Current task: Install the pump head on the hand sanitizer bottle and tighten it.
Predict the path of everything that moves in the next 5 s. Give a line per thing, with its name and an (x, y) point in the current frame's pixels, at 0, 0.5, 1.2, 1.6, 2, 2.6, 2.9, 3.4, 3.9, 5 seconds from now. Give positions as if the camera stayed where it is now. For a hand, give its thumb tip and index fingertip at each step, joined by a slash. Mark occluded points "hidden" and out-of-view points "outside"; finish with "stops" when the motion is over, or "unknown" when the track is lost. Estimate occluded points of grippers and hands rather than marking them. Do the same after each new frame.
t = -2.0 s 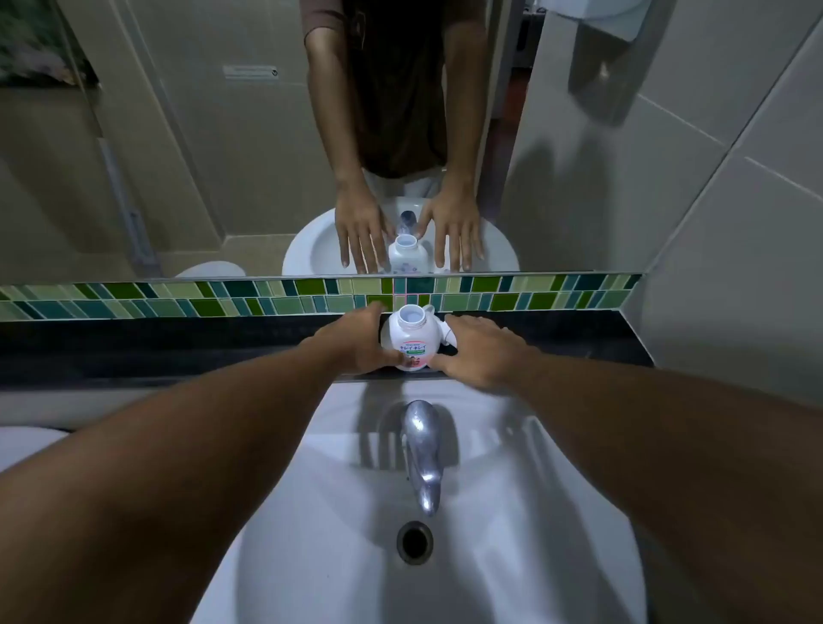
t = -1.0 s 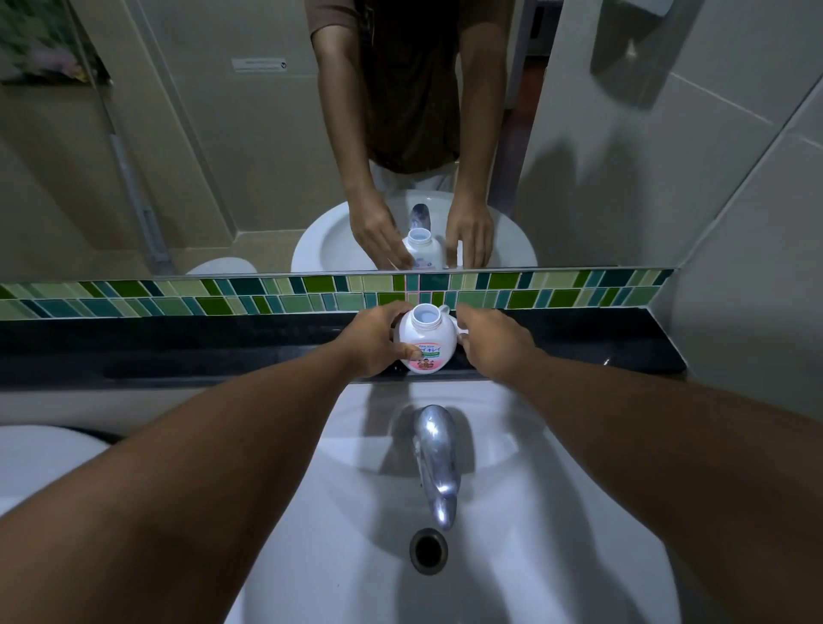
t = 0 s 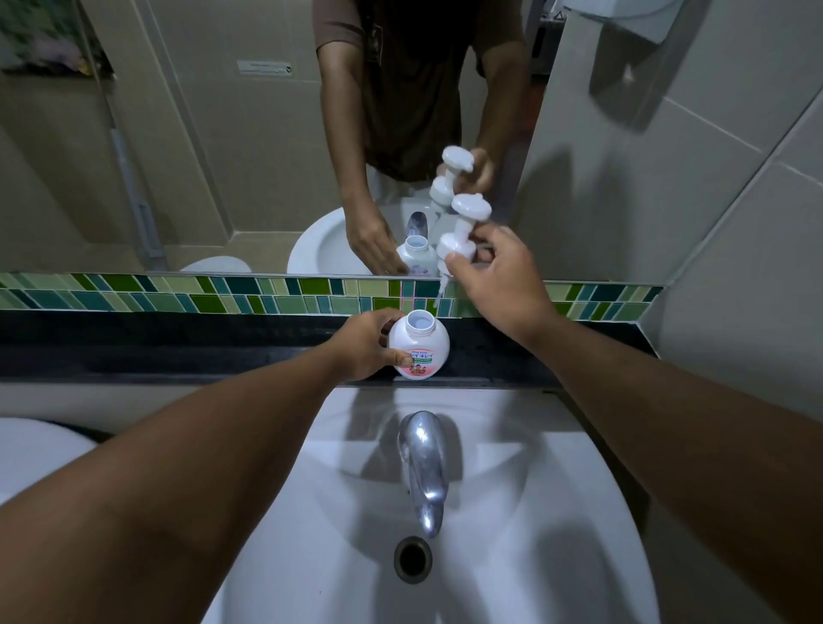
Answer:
white pump head: (460, 234) (427, 281) (423, 305) stops
right hand: (449, 256)/(455, 237) (418, 307)/(423, 284) (416, 335)/(424, 310) (407, 339)/(429, 314) (420, 336)/(418, 307) (412, 347)/(438, 294) (417, 331)/(418, 311) (405, 338)/(410, 304) (402, 329)/(430, 318) (389, 327)/(434, 308)

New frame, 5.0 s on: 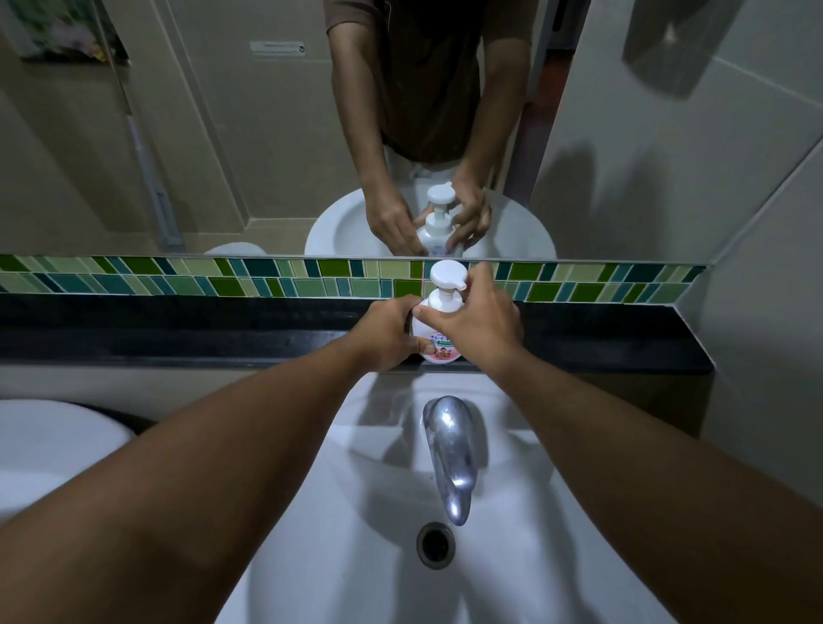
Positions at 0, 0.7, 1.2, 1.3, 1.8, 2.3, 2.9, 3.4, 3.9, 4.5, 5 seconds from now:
white pump head: (446, 288) (445, 287) (445, 288) (446, 288) (445, 283) (440, 279) (439, 268) (445, 284) stops
right hand: (413, 309)/(460, 289) (440, 309)/(447, 293) (427, 303)/(453, 286) (425, 306)/(450, 288) (424, 280)/(444, 257) (429, 272)/(444, 261) (430, 261)/(445, 232) (432, 279)/(451, 250) (430, 287)/(450, 258) (450, 305)/(473, 249) (464, 339)/(469, 298)

